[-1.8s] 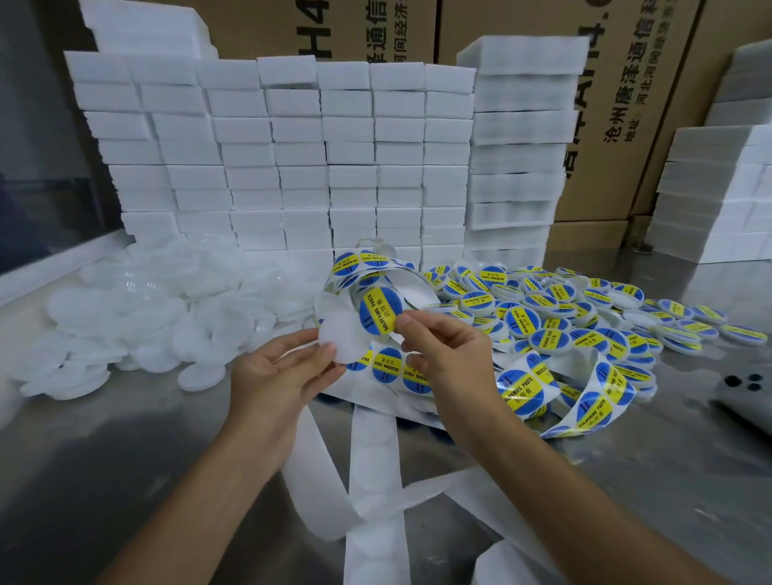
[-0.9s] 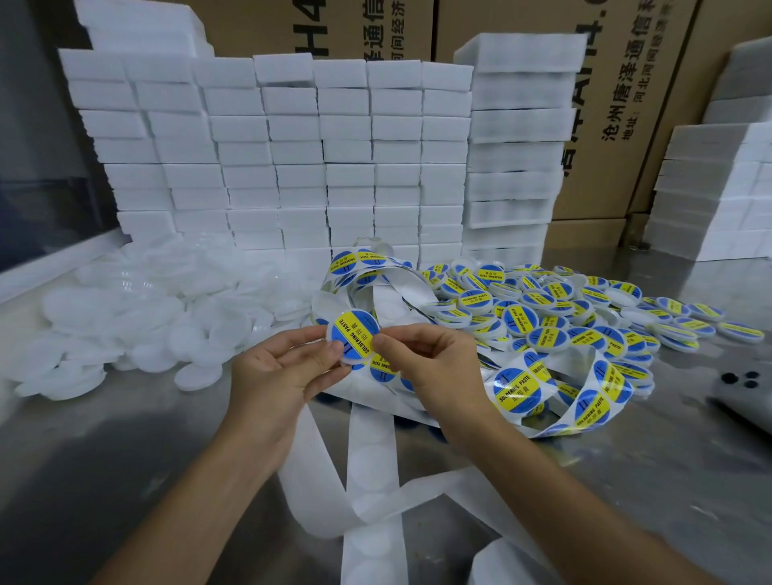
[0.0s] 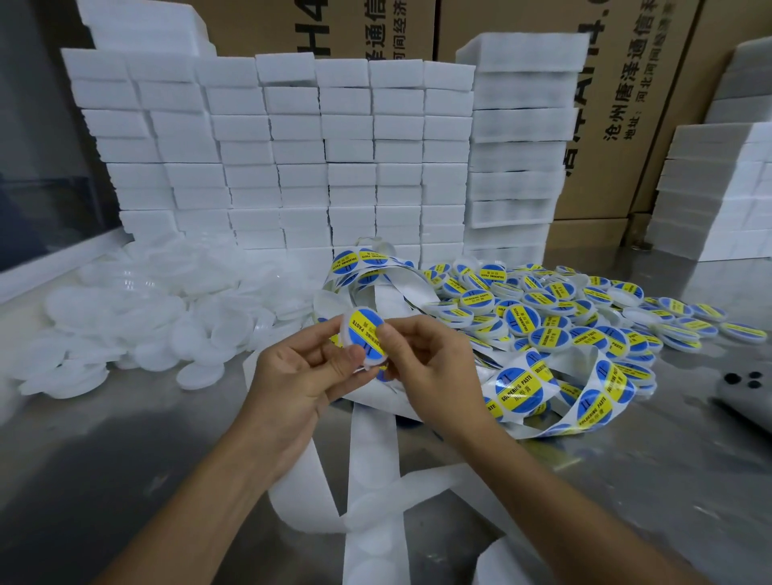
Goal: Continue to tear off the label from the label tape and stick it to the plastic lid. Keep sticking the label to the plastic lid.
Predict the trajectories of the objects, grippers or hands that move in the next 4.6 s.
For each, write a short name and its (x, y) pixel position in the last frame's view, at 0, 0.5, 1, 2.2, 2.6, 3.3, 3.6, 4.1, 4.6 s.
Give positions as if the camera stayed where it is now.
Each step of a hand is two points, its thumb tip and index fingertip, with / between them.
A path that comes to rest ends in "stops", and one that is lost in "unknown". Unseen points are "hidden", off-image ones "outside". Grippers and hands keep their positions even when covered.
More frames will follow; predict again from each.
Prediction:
label tape with blue and yellow stickers: (376, 388) (376, 388) (376, 388) (355, 353) (369, 357) (350, 351) (376, 330) (353, 344) (343, 362)
round translucent plastic lid: (364, 337) (383, 360) (363, 363) (403, 324) hidden hidden hidden hidden hidden
round blue and yellow label: (367, 337) (385, 360) (363, 363) (403, 324) hidden hidden hidden hidden hidden
round blue and yellow label: hidden hidden hidden hidden hidden hidden hidden (341, 297) (339, 321)
left hand: (360, 352)/(363, 314) (386, 378)/(395, 338) (348, 350)/(364, 350) (324, 320)/(324, 344) (264, 357)/(244, 346) (293, 360)/(309, 326) (359, 386)/(387, 383) (327, 323)/(345, 332) (315, 337)/(320, 324)
right hand: (380, 330)/(378, 327) (383, 317)/(409, 358) (367, 334)/(387, 352) (386, 333)/(391, 312) (469, 268)/(481, 270) (355, 286)/(355, 331) (353, 338)/(358, 364) (325, 397)/(343, 309) (349, 351)/(367, 299)

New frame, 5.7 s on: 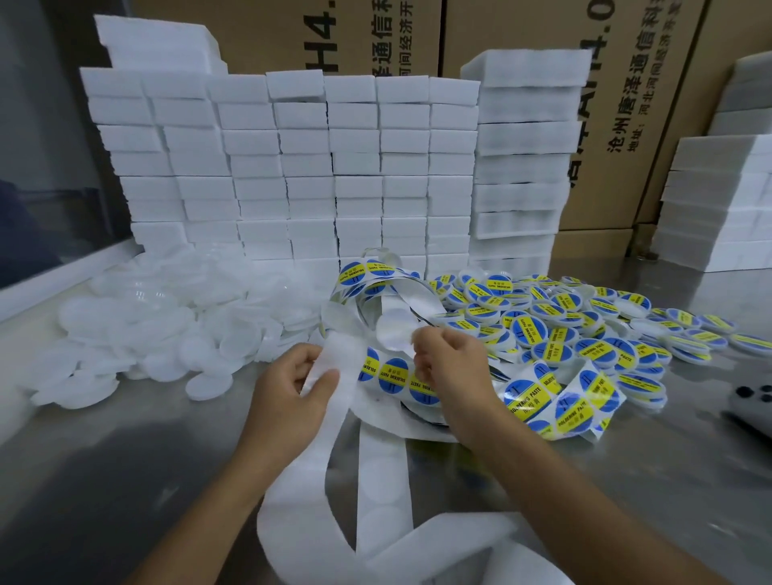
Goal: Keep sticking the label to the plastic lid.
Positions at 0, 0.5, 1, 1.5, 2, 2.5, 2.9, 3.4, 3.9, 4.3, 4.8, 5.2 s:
label tape with blue and yellow stickers: (344, 362) (375, 373) stops
round translucent plastic lid: (209, 385) hidden hidden hidden (334, 335) (350, 335) (343, 333) (349, 335) (350, 337) (357, 337) (357, 321) (364, 336)
round blue and yellow label: (420, 328) (402, 325) (394, 322) (394, 317) (386, 283) (385, 283) (395, 301) (354, 334) (353, 337) (357, 337) (357, 322) (364, 336)
left hand: (332, 370)/(336, 365) (232, 406)/(226, 415) (231, 398)/(231, 410) (226, 389)/(216, 388) (331, 350)/(322, 331) (342, 342)/(322, 316) (328, 352)/(328, 341) (334, 351)/(334, 340) (335, 351)/(336, 341) (347, 350)/(336, 335) (340, 342)/(339, 330) (349, 349)/(355, 321)
right hand: (415, 339)/(416, 353) (411, 330)/(409, 327) (402, 333)/(413, 319) (400, 327)/(402, 320) (360, 341)/(387, 295) (366, 340)/(392, 297) (405, 312)/(403, 313) (372, 334)/(369, 335) (370, 337)/(368, 337) (371, 338)/(371, 338) (370, 327)/(385, 304) (377, 326)/(376, 334)

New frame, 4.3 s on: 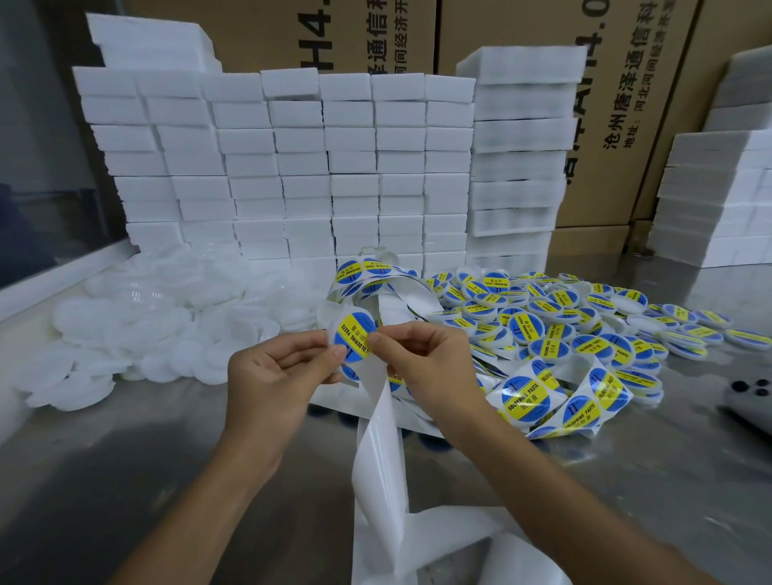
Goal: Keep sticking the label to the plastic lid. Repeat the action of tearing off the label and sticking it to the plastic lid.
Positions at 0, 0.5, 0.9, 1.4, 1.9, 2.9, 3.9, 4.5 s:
label tape with blue and yellow stickers: (374, 378) (374, 378) (374, 378) (374, 378) (374, 378) (374, 378) (357, 362) (367, 365)
round translucent plastic lid: (352, 335) (353, 320) (359, 335) (362, 345) (363, 354) (351, 354) hidden hidden
round blue and yellow label: (353, 335) (353, 320) (360, 335) (363, 345) (363, 354) (351, 354) hidden hidden
left hand: (343, 348)/(332, 334) (336, 341)/(335, 329) (345, 348)/(351, 320) (344, 352)/(360, 327) (352, 343)/(365, 336) (332, 333)/(335, 332) (331, 379)/(343, 363) (354, 415)/(374, 334)
right hand: (367, 337)/(367, 336) (366, 325)/(382, 302) (373, 324)/(373, 333) (374, 322)/(381, 338) (374, 326)/(380, 331) (367, 341)/(369, 334) (502, 279)/(495, 273) (364, 345)/(370, 303)

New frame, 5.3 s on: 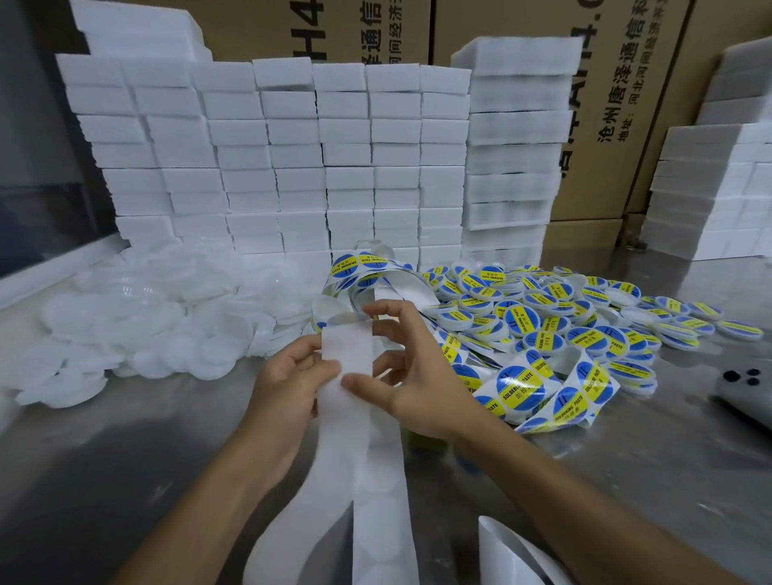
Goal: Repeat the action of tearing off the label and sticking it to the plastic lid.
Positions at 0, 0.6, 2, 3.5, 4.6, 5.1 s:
label tape with blue and yellow stickers: (349, 359) (355, 385) (378, 373) stops
round translucent plastic lid: hidden hidden hidden (368, 328) (345, 342) (352, 344)
round blue and yellow label: hidden (353, 342) (386, 314) (401, 289) (362, 333) (355, 342)
left hand: (338, 366)/(351, 342) (356, 369)/(364, 347) (245, 376)/(223, 336) (315, 343)/(336, 342) (330, 350)/(335, 341) (335, 352)/(339, 339)
right hand: (343, 376)/(361, 314) (363, 350)/(358, 332) (402, 318)/(408, 299) (386, 322)/(407, 294) (379, 330)/(378, 324) (374, 337)/(374, 330)

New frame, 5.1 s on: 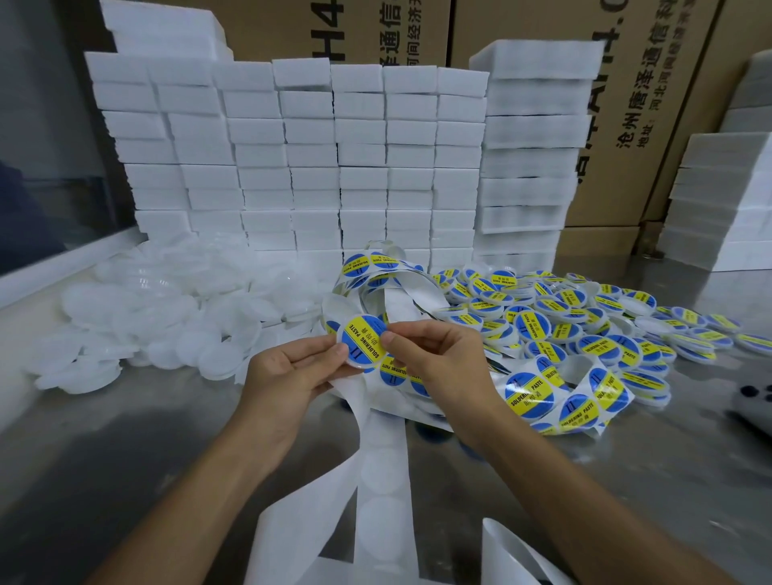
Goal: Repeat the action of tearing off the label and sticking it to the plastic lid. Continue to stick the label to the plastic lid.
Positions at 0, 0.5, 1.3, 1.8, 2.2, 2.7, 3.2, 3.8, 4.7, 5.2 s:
label tape with blue and yellow stickers: (387, 375) (387, 375) (387, 375) (387, 375) (387, 375) (387, 375) (387, 375) (387, 375) (368, 360) (373, 360)
round translucent plastic lid: (361, 343) (369, 343) (378, 339) (390, 360) (373, 359) (370, 353) (393, 364) (385, 360) hidden hidden
round blue and yellow label: (364, 341) (370, 343) (380, 339) (391, 360) (373, 359) (370, 353) (393, 364) (385, 360) hidden hidden
left hand: (344, 350)/(348, 337) (355, 352)/(346, 340) (372, 360)/(371, 356) (380, 380)/(376, 380) (348, 346)/(364, 336) (348, 350)/(355, 334) (368, 368)/(378, 344) (361, 358)/(362, 342) (371, 378)/(367, 381) (390, 400)/(375, 330)
right hand: (383, 336)/(383, 330) (384, 337)/(384, 331) (393, 327)/(392, 335) (396, 327)/(406, 361) (363, 338)/(368, 384) (369, 356)/(366, 325) (367, 347)/(390, 341) (372, 390)/(375, 322) (456, 301)/(453, 302) (376, 335)/(377, 317)

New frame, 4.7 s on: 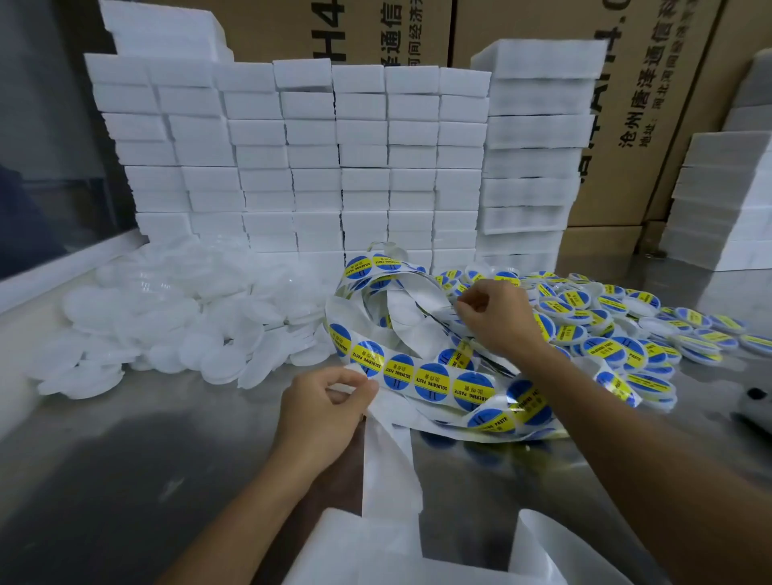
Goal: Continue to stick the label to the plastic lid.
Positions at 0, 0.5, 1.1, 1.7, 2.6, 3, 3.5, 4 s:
label tape with blue and yellow stickers: (374, 365) (380, 367) (391, 376) (371, 394) (382, 390) (377, 375) (379, 381) (379, 381)
round blue and yellow label: hidden hidden hidden (378, 359) (373, 341) (399, 335) (420, 310) (412, 308)
left hand: (376, 382)/(372, 385) (396, 405)/(379, 334) (414, 392)/(399, 351) (388, 392)/(374, 325) (383, 366)/(378, 361) (368, 386)/(385, 372) (270, 387)/(253, 375) (245, 364)/(247, 376)
right hand: (460, 303)/(457, 304) (380, 339)/(381, 321) (394, 335)/(395, 322) (379, 362)/(376, 319) (389, 353)/(388, 347) (420, 330)/(416, 338) (431, 314)/(431, 310) (423, 317)/(437, 294)

